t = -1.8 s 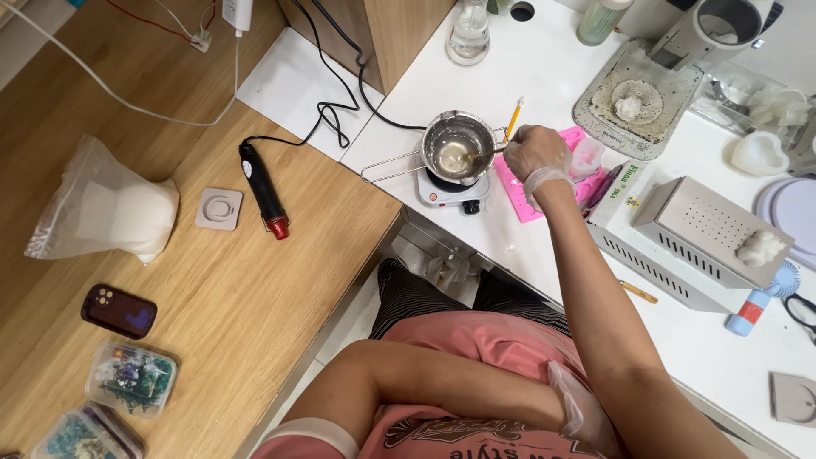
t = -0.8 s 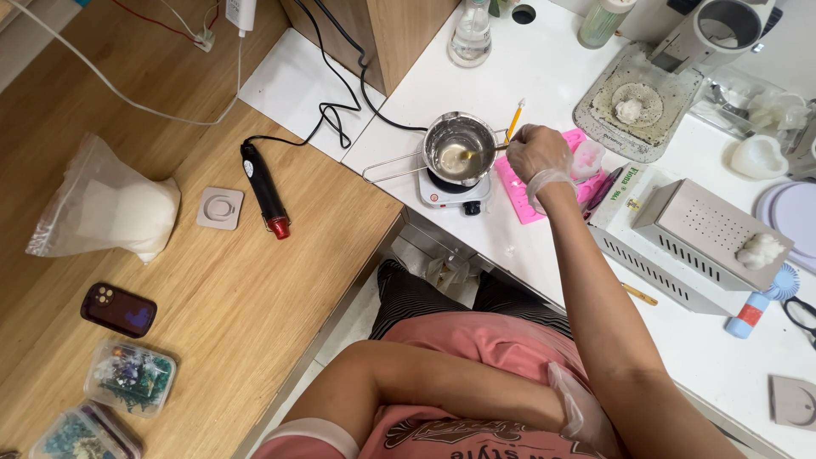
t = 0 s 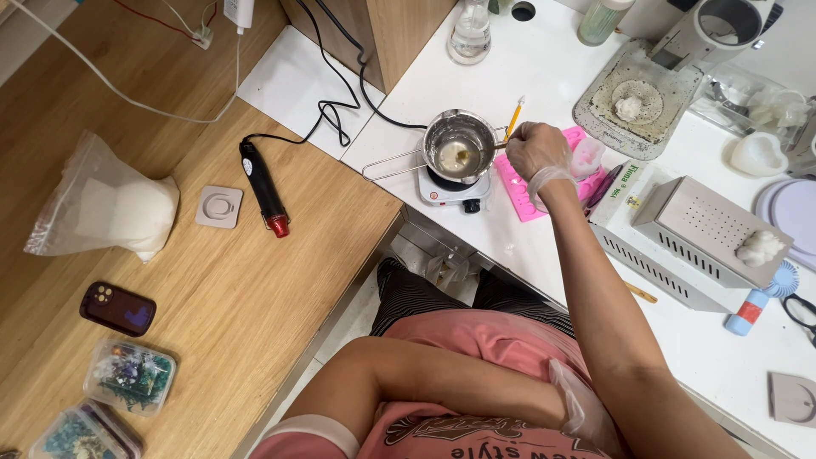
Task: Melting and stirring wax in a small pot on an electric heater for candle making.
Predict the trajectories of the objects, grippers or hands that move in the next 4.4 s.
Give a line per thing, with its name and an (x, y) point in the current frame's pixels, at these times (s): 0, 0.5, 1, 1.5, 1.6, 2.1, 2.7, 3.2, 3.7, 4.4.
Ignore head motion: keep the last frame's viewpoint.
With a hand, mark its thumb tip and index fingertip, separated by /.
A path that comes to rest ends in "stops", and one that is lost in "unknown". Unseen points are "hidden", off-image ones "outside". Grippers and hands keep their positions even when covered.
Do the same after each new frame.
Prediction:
left hand: outside/(620, 436) outside/(619, 440) (611, 448)/(618, 440) (612, 448)/(624, 441) (611, 448)/(619, 442) (611, 453)/(621, 448) (612, 452)/(622, 447) outside/(612, 441) outside/(620, 454) (612, 456)/(624, 450)

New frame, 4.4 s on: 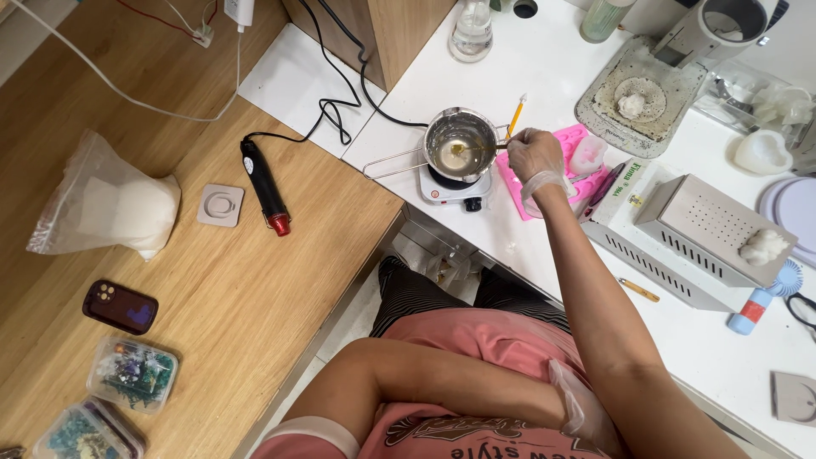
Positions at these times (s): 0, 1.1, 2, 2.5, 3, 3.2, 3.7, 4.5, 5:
small gold spoon: (483, 148) (469, 155) (461, 155) stops
round white silicone mold: hidden hidden (527, 175) (527, 175) (527, 175) (527, 175) (531, 182) (454, 174) (392, 141)
left hand: (612, 445)/(624, 439) (609, 447)/(621, 444) (612, 412)/(602, 395) (470, 251)/(476, 254) (526, 260)/(530, 262) (525, 262)/(530, 263) (513, 259)/(518, 261) (410, 141)/(447, 152) (348, 100)/(381, 105)
right hand: (515, 145)/(510, 147) (501, 148)/(497, 154) (566, 129)/(578, 105) (721, 255)/(730, 252) (734, 233)/(800, 235) (720, 224)/(759, 216) (541, 198)/(545, 183) (464, 169)/(465, 148) (482, 119)/(515, 107)

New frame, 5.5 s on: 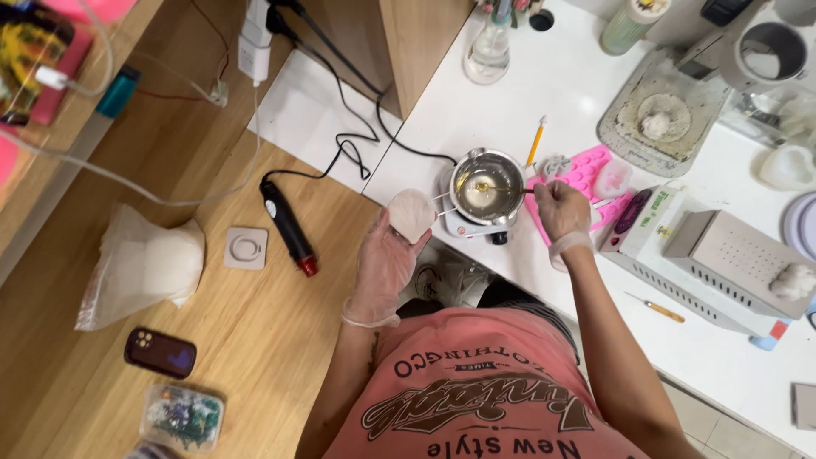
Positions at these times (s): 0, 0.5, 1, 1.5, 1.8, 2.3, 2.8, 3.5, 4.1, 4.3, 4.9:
small gold spoon: (507, 189) (503, 189) (514, 181) (506, 195) (512, 197) (515, 207) (522, 196) (519, 194) (523, 194) (520, 199) (517, 214)
steel melting pot with wire handle: (486, 185) (486, 185) (486, 185) (488, 196) (493, 200) (491, 194) (490, 192) stops
round white silicone mold: (411, 214) (418, 212) (399, 220) (448, 257) (469, 270) (474, 263) stops
left hand: (383, 211)/(404, 199) (392, 205)/(412, 196) (387, 196)/(393, 199) (459, 240)/(460, 245) (472, 251)/(471, 256) (471, 241)/(473, 249) (469, 241)/(471, 250) (469, 242)/(463, 254) (470, 240)/(462, 256) (471, 241)/(463, 255) (473, 239)/(465, 250)
right hand: (537, 188)/(542, 200) (527, 186)/(535, 196) (529, 175)/(538, 179) (520, 184)/(532, 190) (539, 200)/(549, 204) (538, 208)/(545, 214) (535, 195)/(533, 195) (543, 206)/(552, 207) (549, 197)/(557, 211) (542, 201)/(553, 210) (536, 213)/(532, 214)

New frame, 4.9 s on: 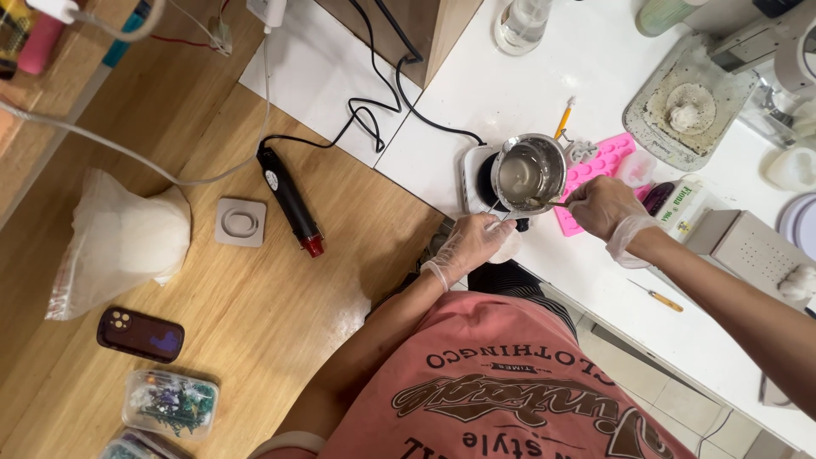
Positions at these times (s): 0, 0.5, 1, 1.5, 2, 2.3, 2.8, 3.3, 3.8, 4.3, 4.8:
small gold spoon: (551, 203) (553, 187) (542, 190) (546, 191) (559, 186) (568, 173) (554, 178) (534, 190) (546, 177) (520, 177) (522, 176)
round white silicone mold: (504, 246) (496, 244) (474, 234) (471, 233) (440, 183) (471, 128) (483, 144) (468, 162) (461, 170) (455, 173) (455, 174)
left hand: (513, 224)/(500, 234) (506, 225)/(498, 239) (487, 216)/(481, 225) (485, 218)/(476, 223) (429, 155)/(442, 165) (438, 112)/(470, 109) (465, 137)/(485, 131) (460, 165)/(462, 148) (449, 167)/(457, 158) (443, 169)/(449, 160) (443, 171)/(451, 161)
right hand: (577, 206)/(571, 205) (574, 195)/(568, 191) (566, 199)/(565, 195) (570, 194)/(569, 193) (589, 181)/(581, 178) (595, 173)/(585, 169) (587, 181)/(579, 177) (571, 191)/(563, 189) (577, 179)/(567, 177) (548, 187)/(540, 179) (549, 185)/(540, 178)

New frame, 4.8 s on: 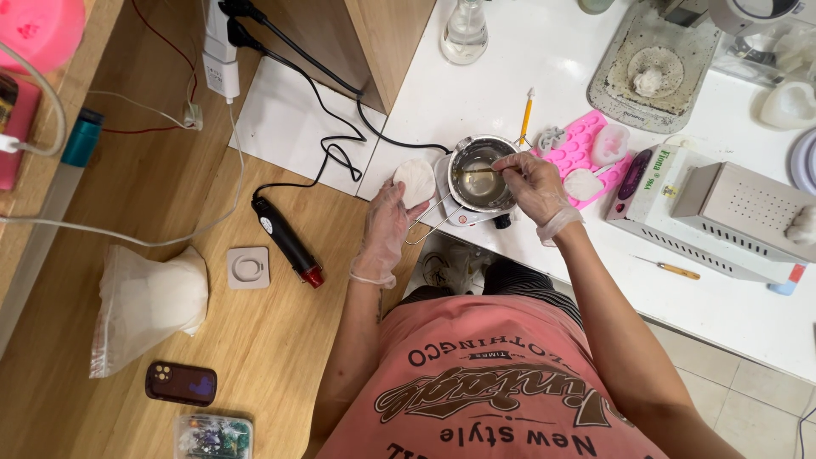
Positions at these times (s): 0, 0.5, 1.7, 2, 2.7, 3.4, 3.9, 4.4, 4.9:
small gold spoon: (479, 171) (479, 175) (505, 178) (530, 162) (526, 170) (509, 168) (510, 172) (516, 172) (521, 166)
round white silicone mold: (413, 182) (414, 181) (430, 178) (455, 163) (457, 166) (461, 164) (468, 163) (462, 167) (462, 166)
left hand: (399, 182)/(409, 170) (399, 181)/(409, 171) (414, 178)/(420, 166) (442, 171)/(441, 149) (452, 182)/(447, 152) (451, 170)/(452, 156) (456, 173)/(458, 155) (453, 178)/(452, 156) (451, 173)/(451, 158)
right hand: (507, 174)/(498, 169) (506, 177)/(496, 172) (544, 172)/(537, 170) (582, 164)/(572, 163) (558, 171)/(550, 166) (552, 171)/(544, 167) (556, 180)/(545, 176) (545, 170)/(538, 167) (566, 174)/(559, 171)

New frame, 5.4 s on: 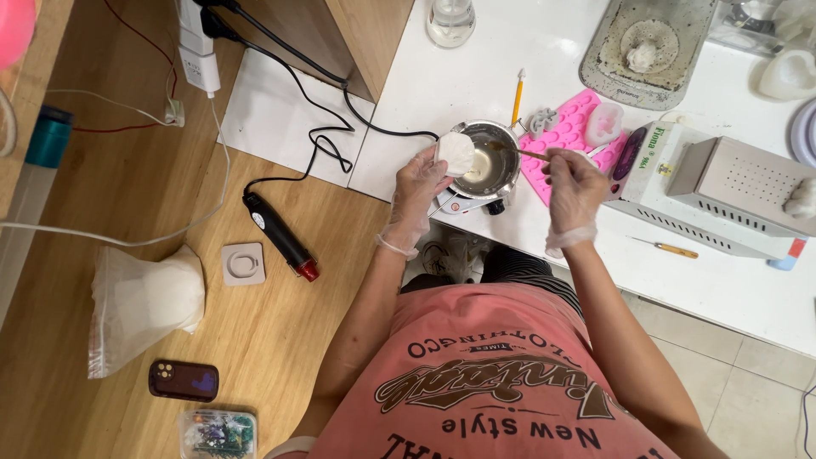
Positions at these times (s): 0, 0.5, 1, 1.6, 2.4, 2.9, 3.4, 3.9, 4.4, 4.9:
small gold spoon: (523, 152) (509, 157) (516, 156) (502, 160) (503, 156) (507, 159) (508, 154) (504, 153) (515, 155) (514, 155)
right hand: (553, 158)/(548, 151) (549, 159)/(542, 157) (558, 166)/(551, 160) (536, 156)/(529, 156) (547, 166)/(539, 160) (537, 157)/(531, 157) (555, 162)/(548, 159) (545, 170)/(538, 162) (544, 158)/(538, 154) (558, 161)/(551, 158)

